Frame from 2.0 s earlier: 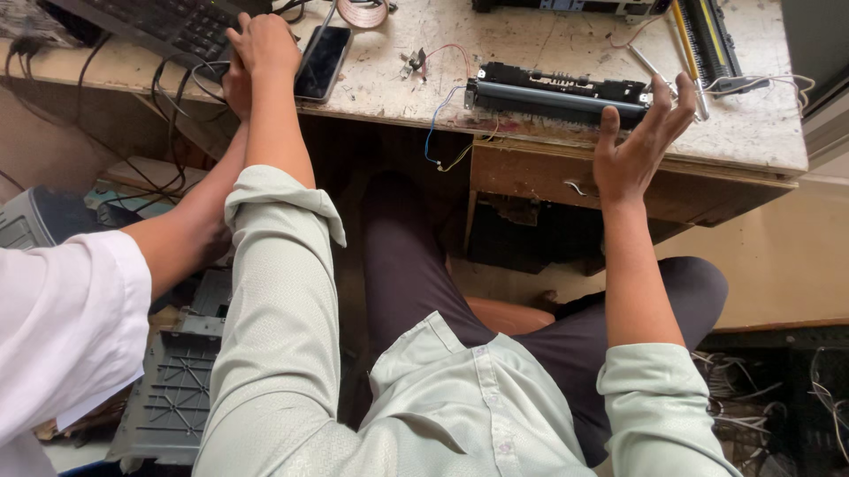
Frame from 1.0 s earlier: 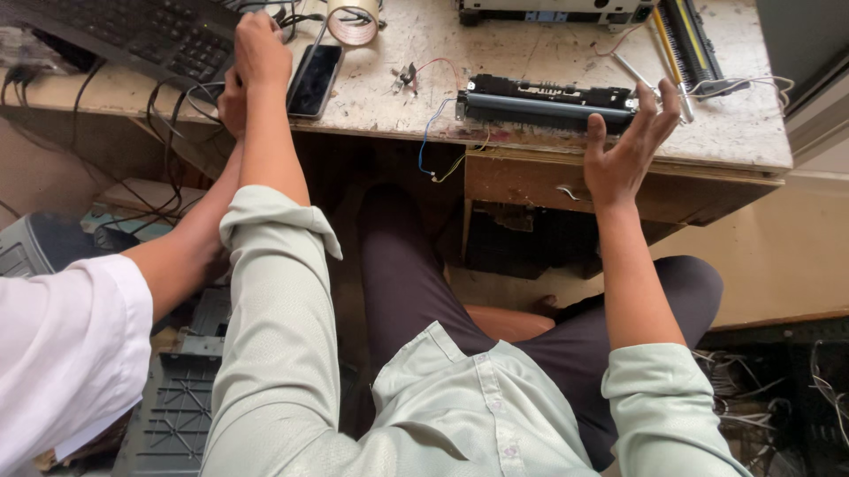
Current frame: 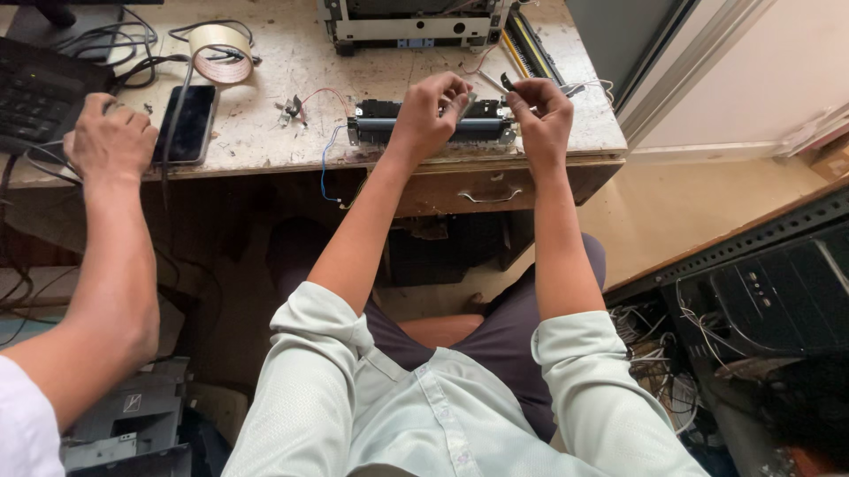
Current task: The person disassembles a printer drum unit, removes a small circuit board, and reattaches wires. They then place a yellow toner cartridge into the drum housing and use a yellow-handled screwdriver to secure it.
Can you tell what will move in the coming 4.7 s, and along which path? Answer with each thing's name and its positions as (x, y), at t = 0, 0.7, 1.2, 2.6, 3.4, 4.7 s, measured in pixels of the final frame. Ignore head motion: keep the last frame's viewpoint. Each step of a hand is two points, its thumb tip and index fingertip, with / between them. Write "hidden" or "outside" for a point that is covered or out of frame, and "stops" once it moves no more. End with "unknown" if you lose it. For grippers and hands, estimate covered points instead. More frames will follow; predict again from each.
small black plastic lever: (507, 82) (524, 87) (509, 87) (516, 90) (509, 96) hidden
left hand: (465, 99)/(467, 98) (454, 79)/(453, 86) (455, 79)/(453, 87) (455, 82)/(453, 88) (453, 83)/(451, 90) (461, 85)/(461, 89)
right hand: (509, 96)/(514, 89) (527, 92)/(526, 72) (511, 99)/(514, 95) (514, 96)/(519, 75) (509, 76)/(508, 69) (473, 103)/(479, 85)

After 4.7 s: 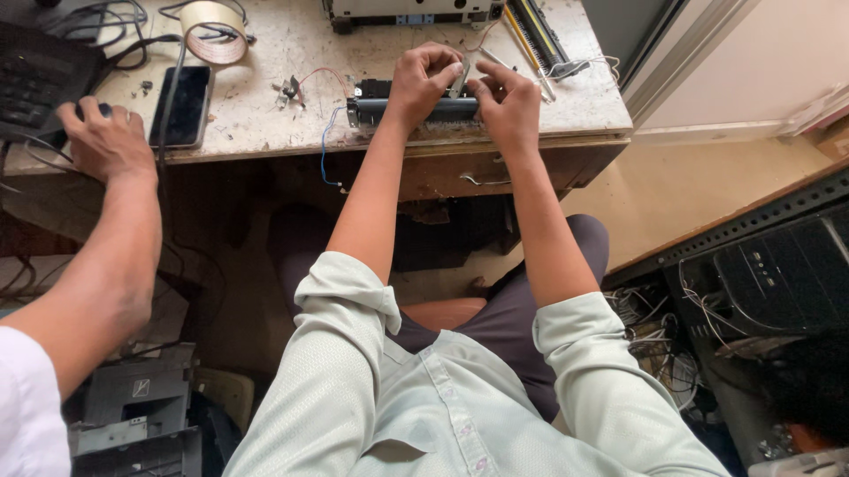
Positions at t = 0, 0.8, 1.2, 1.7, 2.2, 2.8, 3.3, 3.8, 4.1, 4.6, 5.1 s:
small metal bracket: (459, 77) (516, 95) (511, 97) (511, 95) hidden hidden hidden hidden hidden hidden hidden
left hand: (458, 66)/(459, 69) (492, 115)/(472, 81) (491, 114)/(471, 81) (492, 114)/(472, 79) (492, 117)/(472, 79) (493, 114)/(474, 80) (489, 112)/(472, 81) (491, 113)/(472, 80) (494, 113)/(473, 79) (489, 117)/(468, 83) (496, 128)/(475, 93)
right hand: (471, 84)/(477, 65) (522, 84)/(525, 66) (515, 87)/(518, 71) (523, 84)/(522, 71) (514, 85)/(514, 68) (512, 85)/(513, 69) (508, 89)/(511, 73) (509, 90)/(515, 68) (513, 69)/(521, 51) (522, 267)/(508, 237) (544, 167)/(535, 206)

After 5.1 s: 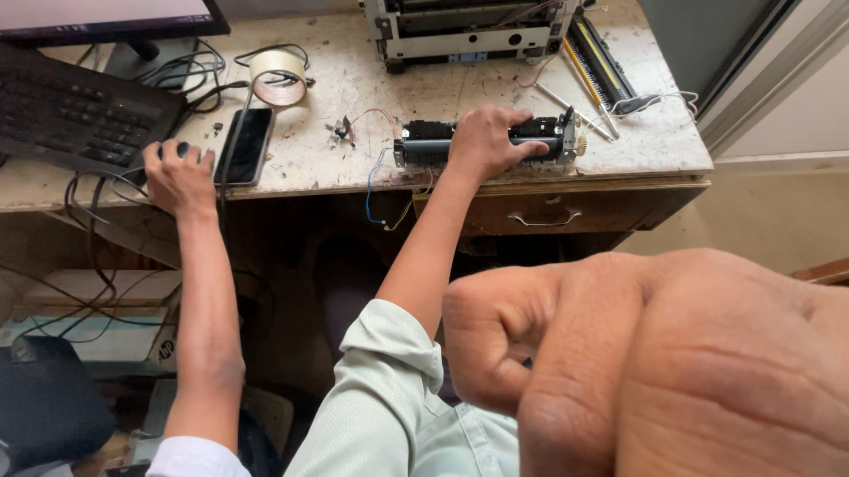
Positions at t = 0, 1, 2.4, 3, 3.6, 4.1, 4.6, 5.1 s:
black printer roller unit with wires: (486, 142) (485, 142) (482, 138) (483, 136) (447, 134) (418, 93) (464, 113) (460, 98)
silver screwdriver: (574, 111) (574, 111) (574, 111) (574, 111) (574, 111) (574, 111) (574, 111) (595, 99)
small black plastic lever: (568, 117) (568, 117) (568, 117) (568, 117) (499, 90) (438, 29) (500, 69) hidden
left hand: (552, 161)/(531, 123) (549, 150)/(530, 113) (566, 175)/(583, 107) (564, 181)/(575, 112) (505, 145)/(518, 101) (457, 137)/(448, 52) (477, 164)/(500, 87) (478, 157)/(502, 76)
right hand: (578, 286)/(574, 301) (599, 134)/(606, 125) (573, 149)/(587, 126) (565, 165)/(594, 123) (537, 185)/(561, 174) (575, 122)/(611, 97) (583, 113)/(580, 107) (577, 103)/(579, 102)

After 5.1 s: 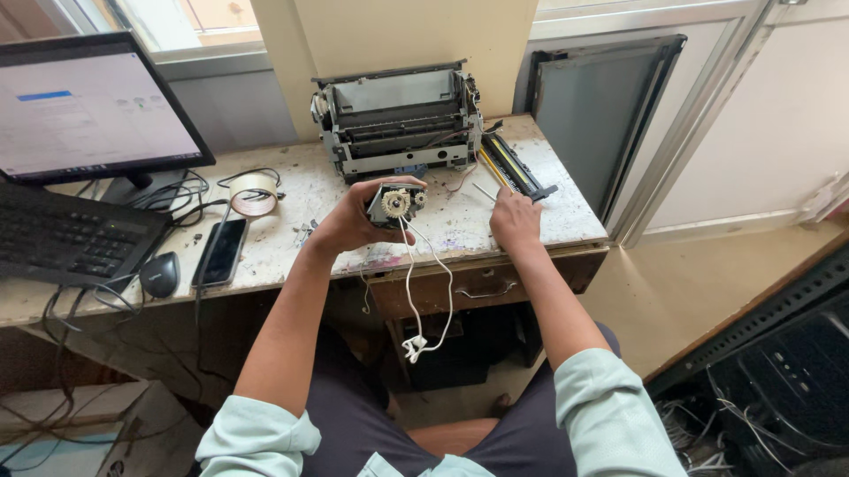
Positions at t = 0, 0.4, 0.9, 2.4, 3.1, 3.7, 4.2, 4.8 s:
black printer roller unit with wires: (395, 204) (393, 198) (388, 207) (399, 212) (405, 220) (408, 223) (412, 223) (402, 216)
silver screwdriver: (494, 197) (485, 203) (453, 231) (487, 224) (486, 229) (493, 217) (491, 213) (481, 225)
left hand: (415, 245)/(424, 187) (412, 241)/(420, 182) (408, 248)/(413, 190) (416, 253)/(424, 194) (418, 259)/(429, 200) (421, 261)/(432, 203) (421, 263)/(433, 207) (420, 257)/(427, 199)
right hand: (502, 200)/(505, 199) (481, 208)/(473, 213) (444, 235)/(442, 223) (433, 223)/(446, 218) (436, 225)/(446, 223) stops

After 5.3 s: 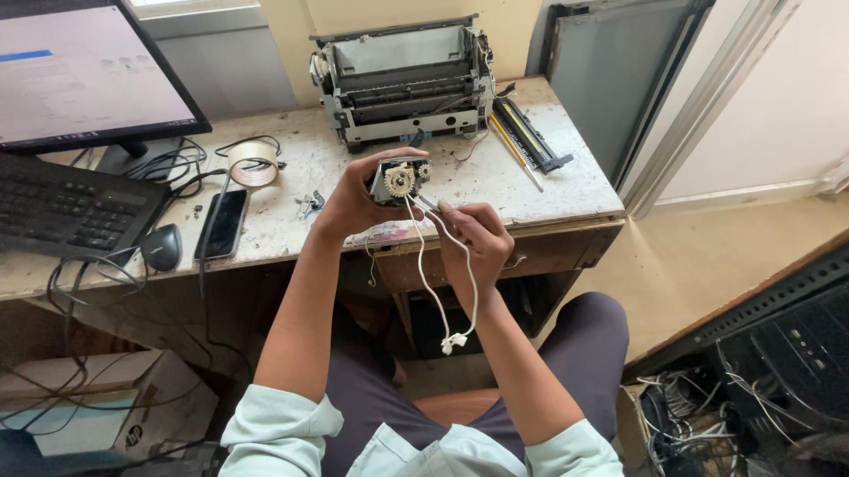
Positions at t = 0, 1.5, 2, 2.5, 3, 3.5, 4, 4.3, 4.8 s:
black printer roller unit with wires: (401, 180) (404, 201) (401, 207) (403, 208) (404, 205) (399, 189) (410, 187) (411, 184) (413, 176)
silver screwdriver: (444, 219) (528, 189) (523, 189) stops
small black plastic lever: (417, 138) (444, 165) (433, 180) (397, 172) (397, 172) (397, 172) (397, 172) hidden hidden
small black plastic lever: (318, 199) (318, 199) (318, 199) (318, 199) (267, 223) (278, 183) (313, 178) (320, 178) (360, 196)
left hand: (422, 218)/(422, 155) (450, 188)/(465, 156) (473, 215)/(442, 156) (263, 214)/(263, 200) (278, 217)/(273, 212) (295, 191)/(293, 183) (325, 198)/(318, 177) (344, 223)/(333, 189) (386, 232)/(361, 206)
right hand: (438, 211)/(443, 198) (501, 189)/(503, 177) (498, 188)/(498, 177) (504, 179)/(500, 168) (405, 223)/(400, 214) (348, 192)/(348, 176) (328, 185)/(337, 186) (332, 185)/(342, 187) (368, 203)/(373, 199)

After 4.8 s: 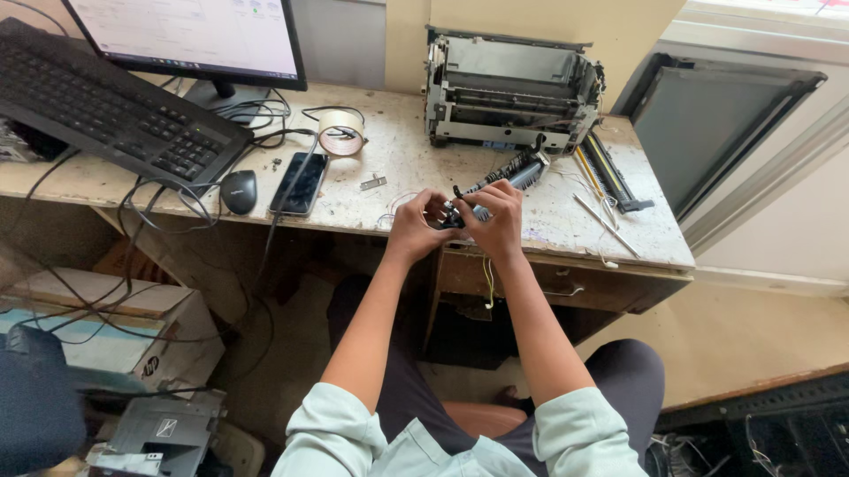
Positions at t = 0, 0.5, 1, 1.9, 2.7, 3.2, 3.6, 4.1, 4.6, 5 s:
small black plastic lever: (458, 193) (456, 190) (460, 200) (456, 199) (455, 200) (478, 201) (473, 201) (465, 201) (458, 201) hidden
small metal bracket: (373, 183) (373, 183) (373, 183) (389, 180) (463, 231) (442, 222) (448, 219) stops
left hand: (464, 234)/(445, 203) (459, 235)/(448, 205) (453, 232)/(448, 204) (385, 188)/(378, 189) (467, 239)/(460, 230) (457, 227)/(438, 210) (455, 221)/(441, 206) stops
right hand: (455, 202)/(462, 199) (455, 201)/(463, 203) (453, 208)/(466, 210) (498, 199)/(495, 210) (467, 218)/(459, 204) (465, 210)/(460, 204) (464, 213)/(458, 206) (466, 211)/(460, 204) (470, 212)/(464, 204) (463, 214)/(448, 207)

